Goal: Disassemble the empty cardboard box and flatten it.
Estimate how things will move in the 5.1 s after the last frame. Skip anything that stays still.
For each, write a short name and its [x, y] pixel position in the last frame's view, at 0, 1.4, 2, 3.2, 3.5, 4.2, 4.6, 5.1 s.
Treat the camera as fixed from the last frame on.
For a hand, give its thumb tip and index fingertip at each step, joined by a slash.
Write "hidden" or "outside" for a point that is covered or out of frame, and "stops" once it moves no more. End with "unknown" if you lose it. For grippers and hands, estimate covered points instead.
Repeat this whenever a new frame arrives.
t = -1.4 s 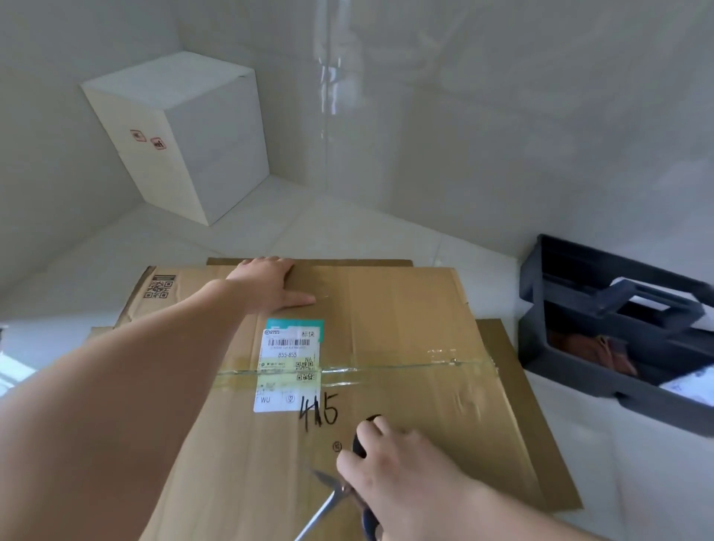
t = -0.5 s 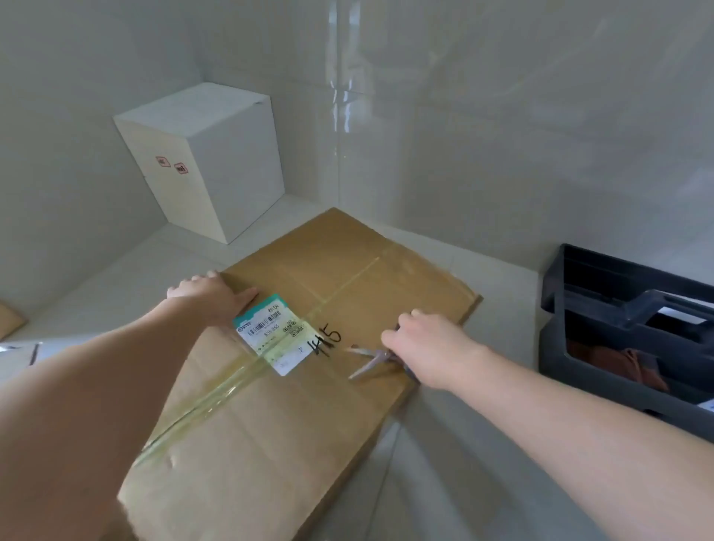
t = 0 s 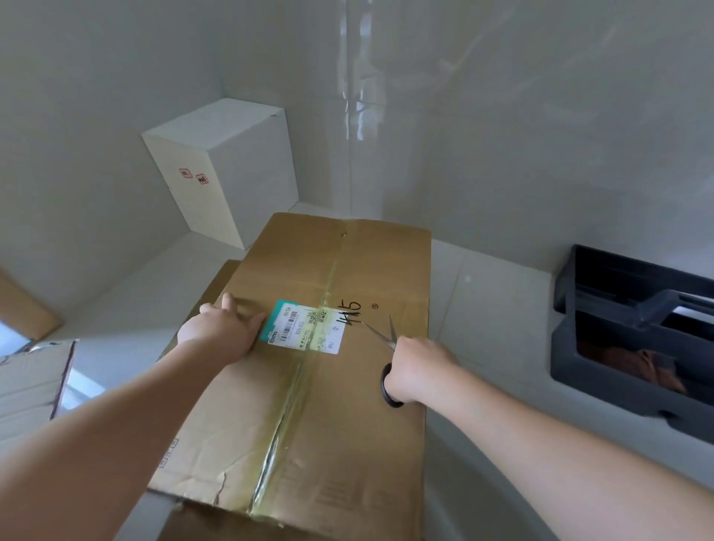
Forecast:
brown cardboard box with teal label and handwriting: [307, 374] [357, 392] [373, 415] [371, 409] [370, 401] [383, 396] stops
black-handled scissors: [394, 351] [476, 401] [475, 494] [461, 513] [476, 512] [509, 513] [529, 511] [536, 513]
left hand: [258, 310]/[221, 295] [411, 411]/[384, 416] [419, 417]/[383, 423] [417, 410]/[382, 421] [398, 398]/[390, 386] [411, 383]/[401, 378] [407, 387]/[404, 392] [429, 421]/[405, 413]
right hand: [407, 376]/[404, 365] [491, 408]/[470, 378] [495, 496]/[491, 491] [478, 513]/[480, 522] [496, 530]/[500, 520] [527, 531]/[527, 514] [547, 528]/[538, 505] [557, 527]/[553, 513]

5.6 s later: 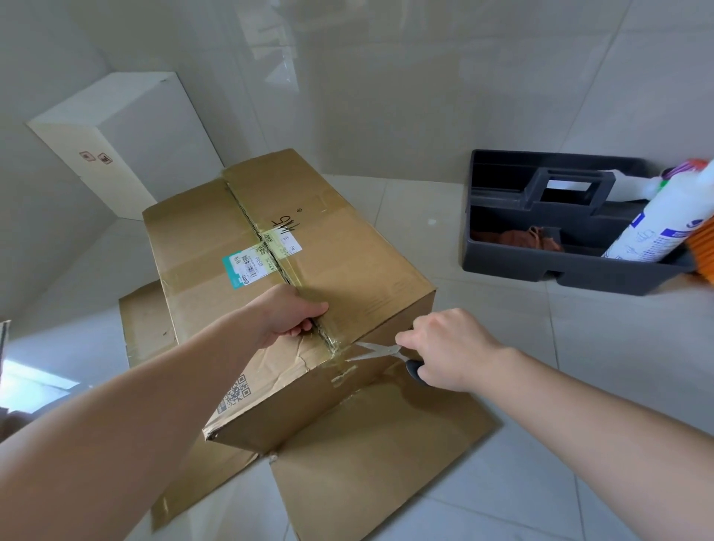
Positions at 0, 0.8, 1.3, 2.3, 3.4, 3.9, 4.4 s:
brown cardboard box with teal label and handwriting: [288, 301] [286, 303] [291, 305] [294, 303] [302, 294] [294, 288] [298, 275]
black-handled scissors: [397, 351] [392, 349] [406, 341] [422, 347] [509, 350] [511, 356] [511, 356]
left hand: [327, 308]/[311, 315] [329, 301]/[310, 314] [336, 261]/[297, 299] [321, 268]/[296, 289] [329, 273]/[303, 295] [333, 247]/[304, 261] [229, 277]/[244, 264]
right hand: [406, 357]/[404, 347] [406, 349]/[410, 348] [423, 345]/[433, 348] [438, 350]/[433, 350] [528, 369]/[520, 366] [371, 346]/[344, 325] [411, 257]/[394, 215]

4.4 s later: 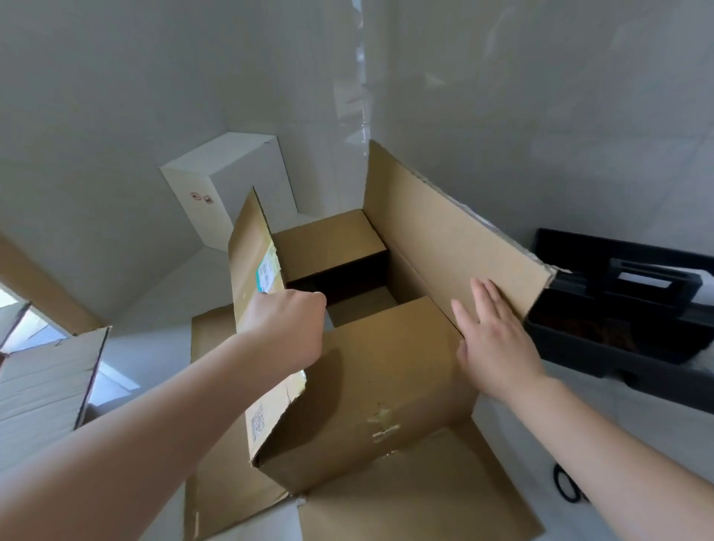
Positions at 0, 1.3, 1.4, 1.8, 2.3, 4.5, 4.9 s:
brown cardboard box with teal label and handwriting: [357, 335] [338, 346] [339, 348] [340, 348] [328, 337] [351, 318] [361, 300]
left hand: [298, 328]/[312, 318] [244, 380]/[246, 370] [247, 381]/[251, 367] [250, 368]/[231, 350] [287, 314]/[273, 344] [290, 235]/[295, 196] [291, 245]/[291, 209]
right hand: [466, 334]/[454, 291] [420, 325]/[449, 295] [420, 325]/[448, 295] [419, 331]/[445, 294] [366, 306]/[377, 296] [470, 426]/[456, 440] [495, 385]/[495, 346]

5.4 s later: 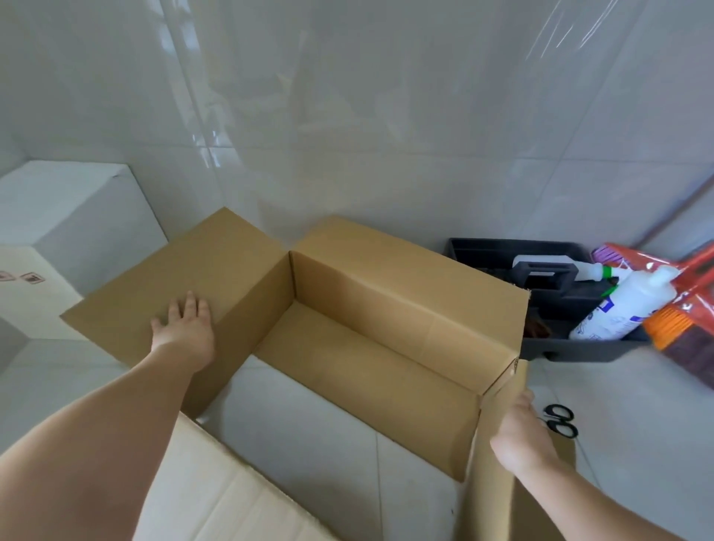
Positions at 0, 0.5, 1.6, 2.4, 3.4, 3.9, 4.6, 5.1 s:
brown cardboard box with teal label and handwriting: [329, 385] [341, 385] [301, 388] [338, 456] [358, 424] [334, 411] [340, 418] [342, 486]
left hand: [202, 339]/[200, 298] [201, 350]/[207, 330] [65, 343]/[56, 331] outside/[58, 428] outside outside [317, 446]/[291, 404] [444, 464]/[424, 411]
right hand: [511, 436]/[536, 388] [506, 442]/[527, 391] [441, 429]/[377, 385] [420, 421]/[426, 333] outside/[417, 526] [436, 491]/[437, 471] [501, 394]/[536, 368] [517, 482]/[551, 435]

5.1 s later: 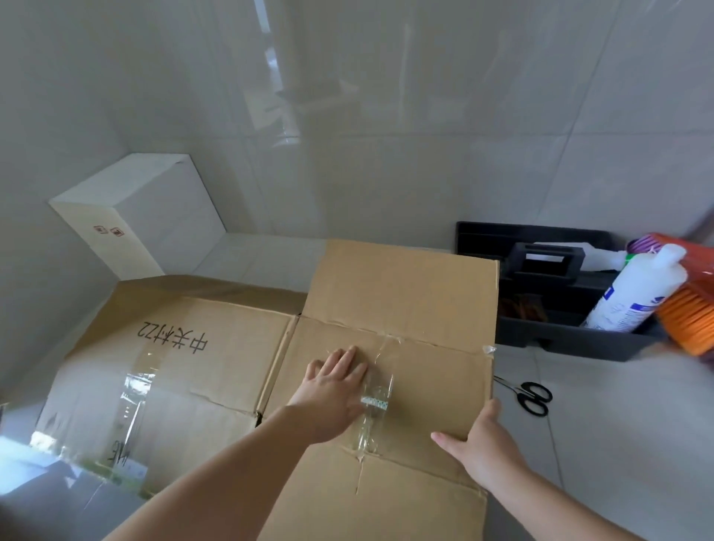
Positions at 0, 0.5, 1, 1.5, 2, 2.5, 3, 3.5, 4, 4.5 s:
brown cardboard box with teal label and handwriting: [273, 396] [263, 448] [246, 483] [256, 463] [263, 464] [260, 473] [249, 427] [245, 417] [244, 416] [237, 436]
left hand: [366, 400]/[363, 357] [350, 424]/[349, 379] [333, 458]/[338, 410] [252, 498]/[249, 448] outside outside outside outside/[233, 523] [195, 514]/outside outside
right hand: [435, 432]/[489, 403] [431, 491]/[479, 467] [388, 469]/[401, 420] [342, 492]/[354, 426] [340, 492]/[350, 423] [355, 521]/[355, 446] [390, 465]/[431, 425] [363, 501]/[394, 425] [360, 462]/[420, 432] [355, 473]/[402, 419]

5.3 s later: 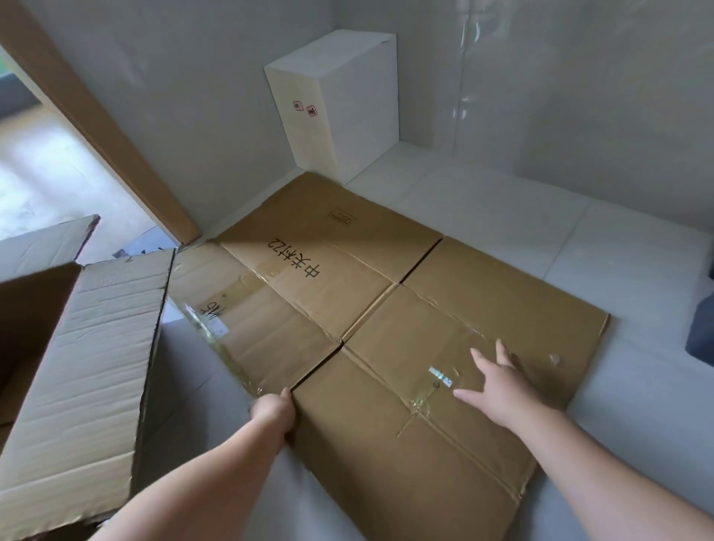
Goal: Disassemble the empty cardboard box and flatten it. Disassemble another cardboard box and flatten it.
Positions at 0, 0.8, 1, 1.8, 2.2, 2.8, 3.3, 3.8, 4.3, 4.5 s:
brown cardboard box with teal label and handwriting: [374, 315] [307, 302] stops
brown SF Express cardboard box: [61, 379] [61, 379] [61, 379] outside outside [390, 138] [415, 275] [389, 267] stops
left hand: [283, 387]/[278, 415] [162, 323]/[145, 306] [58, 392]/outside outside outside/[29, 72] [378, 170]/[415, 188] [434, 343]/[395, 372] [524, 324]/[509, 272] [585, 335]/[568, 277] [575, 337]/[562, 282]
right hand: [453, 386]/[473, 343] [298, 327]/[314, 293] [192, 336]/[212, 297] [179, 321]/[205, 301] [231, 64]/[307, 84] [588, 33]/outside [461, 314]/[445, 280] [550, 323]/[534, 298] outside outside

